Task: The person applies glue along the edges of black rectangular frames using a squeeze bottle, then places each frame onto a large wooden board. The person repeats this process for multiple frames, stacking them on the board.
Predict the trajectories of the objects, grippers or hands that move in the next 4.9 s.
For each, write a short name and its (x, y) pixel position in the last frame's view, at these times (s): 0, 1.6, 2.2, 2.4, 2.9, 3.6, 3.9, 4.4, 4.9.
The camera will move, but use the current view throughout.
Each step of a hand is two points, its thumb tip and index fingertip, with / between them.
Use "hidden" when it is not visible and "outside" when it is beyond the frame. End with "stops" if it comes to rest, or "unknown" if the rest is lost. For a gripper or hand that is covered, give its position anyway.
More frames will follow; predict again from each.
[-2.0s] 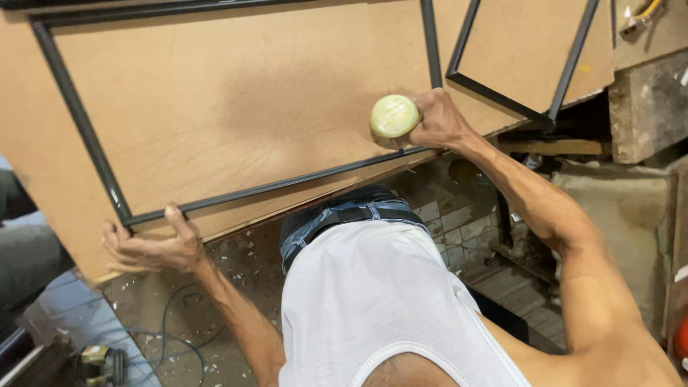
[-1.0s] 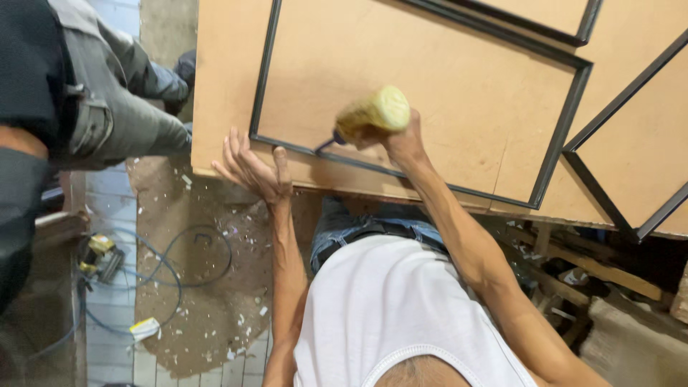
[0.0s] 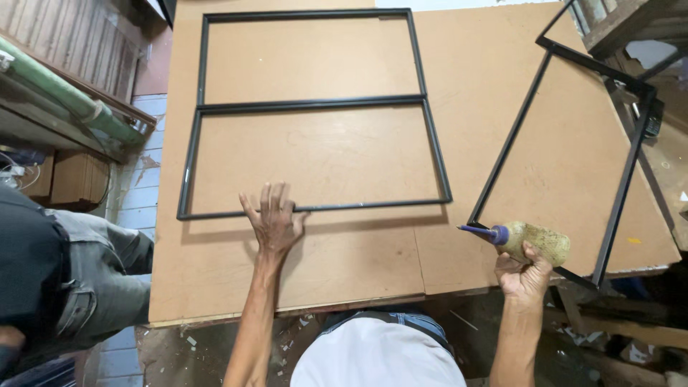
glue squeeze bottle: (531, 243) outside (564, 192) (441, 184) (286, 215) (262, 226) (261, 227) (266, 224) (258, 130)
black rectangular frame: (312, 159) (298, 113) stops
black rectangular frame: (564, 167) (346, 206) (328, 215) (312, 220) (254, 245) (203, 292) (203, 292) (215, 234) (230, 195)
left hand: (305, 215)/(293, 208) (209, 268)/(230, 267) (234, 264)/(223, 256) (249, 277)/(226, 269) (243, 281)/(231, 279) outside (135, 375)/(112, 374) (261, 276)/(226, 273) (266, 282)/(230, 277)
right hand: (528, 247)/(529, 237) outside (558, 202)/(556, 184) (432, 195)/(437, 176) (290, 225)/(288, 222) (264, 237)/(253, 221) (262, 238)/(255, 223) (263, 227)/(260, 219) (257, 140)/(254, 132)

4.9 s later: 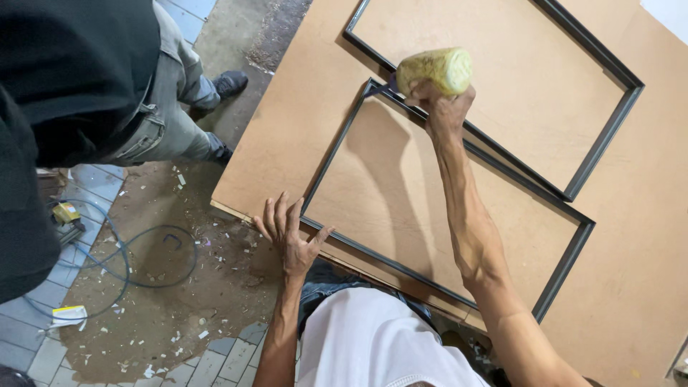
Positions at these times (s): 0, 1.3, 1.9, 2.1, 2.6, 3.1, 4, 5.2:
glue squeeze bottle: (433, 73) (622, 264) (532, 316) (520, 349) (525, 322) (389, 227) (515, 301) (427, 98)
black rectangular frame: (446, 204) (442, 220) (428, 206) (427, 203) (424, 213) (443, 233) (453, 219) (430, 206)
left hand: (334, 228)/(300, 200) (304, 221)/(269, 203) (302, 225)/(265, 208) (303, 225)/(263, 208) (304, 227)/(267, 211) (332, 244)/(285, 208) (337, 239)/(291, 205) (341, 236)/(299, 208)
right hand: (424, 84)/(425, 70) (608, 247)/(626, 247) (522, 309)/(549, 300) (514, 343)/(537, 335) (515, 321)/(529, 310) (385, 240)/(388, 219) (501, 300)/(508, 287) (417, 104)/(418, 89)

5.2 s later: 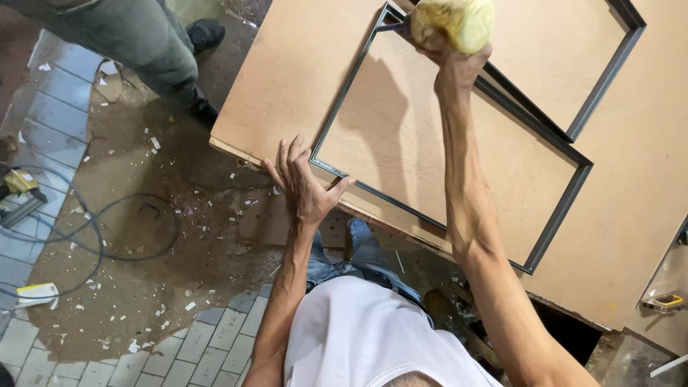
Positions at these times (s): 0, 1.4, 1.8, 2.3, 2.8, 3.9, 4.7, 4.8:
glue squeeze bottle: (449, 24) (561, 311) (548, 308) (566, 301) (575, 332) (617, 256) (475, 133) (453, 123)
black rectangular frame: (451, 140) (448, 37) outside outside stops
black rectangular frame: hidden hidden outside outside outside (428, 145) (425, 137) (421, 141)
left hand: (353, 179)/(309, 148) (406, 95)/(402, 80) (531, 134)/(548, 114) outside outside (394, 215)/(398, 204) (332, 154)/(272, 137) (330, 149)/(270, 132)
right hand: (438, 31)/(440, 14) (556, 307)/(562, 300) (556, 318)/(553, 298) (573, 311)/(567, 290) (585, 343)/(583, 323) (623, 267)/(616, 241) (461, 145)/(463, 132) (439, 139)/(440, 118)

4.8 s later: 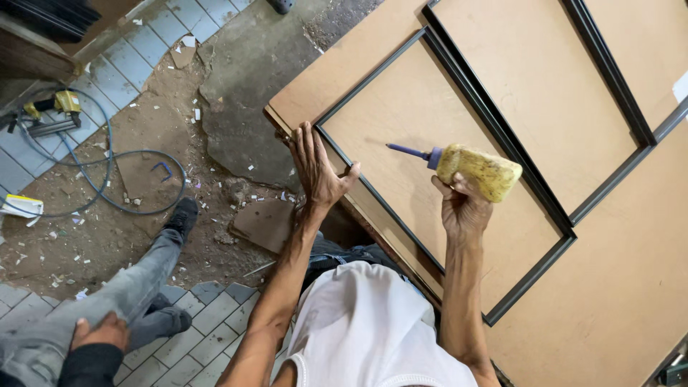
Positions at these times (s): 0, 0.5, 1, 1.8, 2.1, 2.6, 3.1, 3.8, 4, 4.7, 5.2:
glue squeeze bottle: (476, 172) (402, 125) (387, 128) (461, 62) (478, 39) (478, 97) (545, 201) (589, 275) (551, 265) (491, 348) (503, 309)
black rectangular frame: (443, 177) (431, 168) (422, 162) (420, 164) (421, 163) (430, 166) (429, 173) (398, 170) (398, 170) (393, 170) (401, 170)
left hand: (357, 163)/(312, 127) (356, 164)/(304, 121) (348, 159)/(303, 119) (345, 158)/(303, 119) (344, 157)/(301, 118) (346, 160)/(302, 119) (336, 163)/(291, 121) (320, 163)/(282, 121) stops
right hand: (460, 181)/(466, 165) (390, 135)/(395, 119) (375, 137)/(380, 125) (447, 68)/(456, 53) (465, 42)/(475, 28) (460, 96)/(487, 73) (532, 192)/(555, 187) (582, 262)/(601, 262) (535, 257)/(569, 253) (484, 343)/(508, 332) (489, 315)/(499, 302)

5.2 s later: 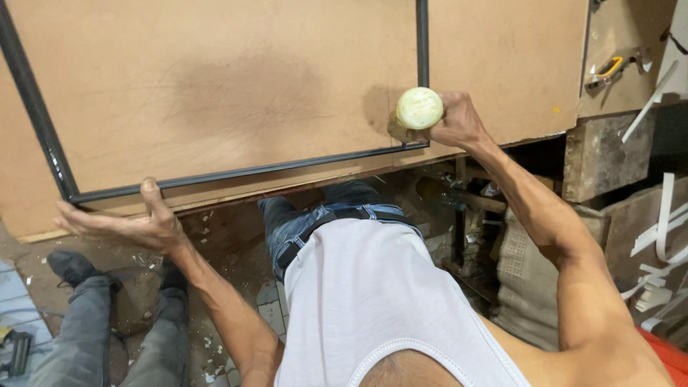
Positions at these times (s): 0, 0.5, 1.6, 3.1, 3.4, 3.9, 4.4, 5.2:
glue squeeze bottle: (416, 113) (113, 117) (422, 146) (307, 130) (286, 123) (200, 89) hidden hidden
black rectangular frame: (231, 81) (267, 53) (258, 57) outside stops
left hand: (146, 184)/(62, 203) (129, 193)/(64, 186) (137, 182)/(56, 184) (311, 144)/(269, 100) (307, 131)/(272, 93) (228, 109)/(219, 79) (268, 173)/(274, 155) (318, 265)/(316, 259)
right hand: (411, 130)/(408, 110) (137, 121)/(105, 106) (410, 124)/(408, 101) (311, 93)/(288, 108) (299, 112)/(270, 126) (369, 221)/(357, 214) (368, 304)/(360, 298) outside/(346, 385)

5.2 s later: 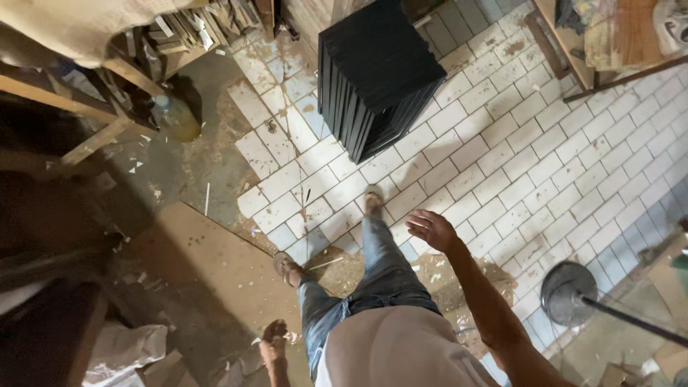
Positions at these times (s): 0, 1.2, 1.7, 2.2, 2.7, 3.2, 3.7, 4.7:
stack of black frames: (376, 77) (381, 78) (389, 97) (327, 39) outside outside outside outside
left hand: (280, 314)/(279, 308) (355, 195)/(340, 189) (375, 203)/(353, 197) (376, 180)/(371, 160) (91, 177)/(68, 158) outside outside outside
right hand: (421, 206)/(411, 207) (386, 110)/(378, 109) (390, 136)/(379, 134) (385, 99)/(366, 96) outside unknown

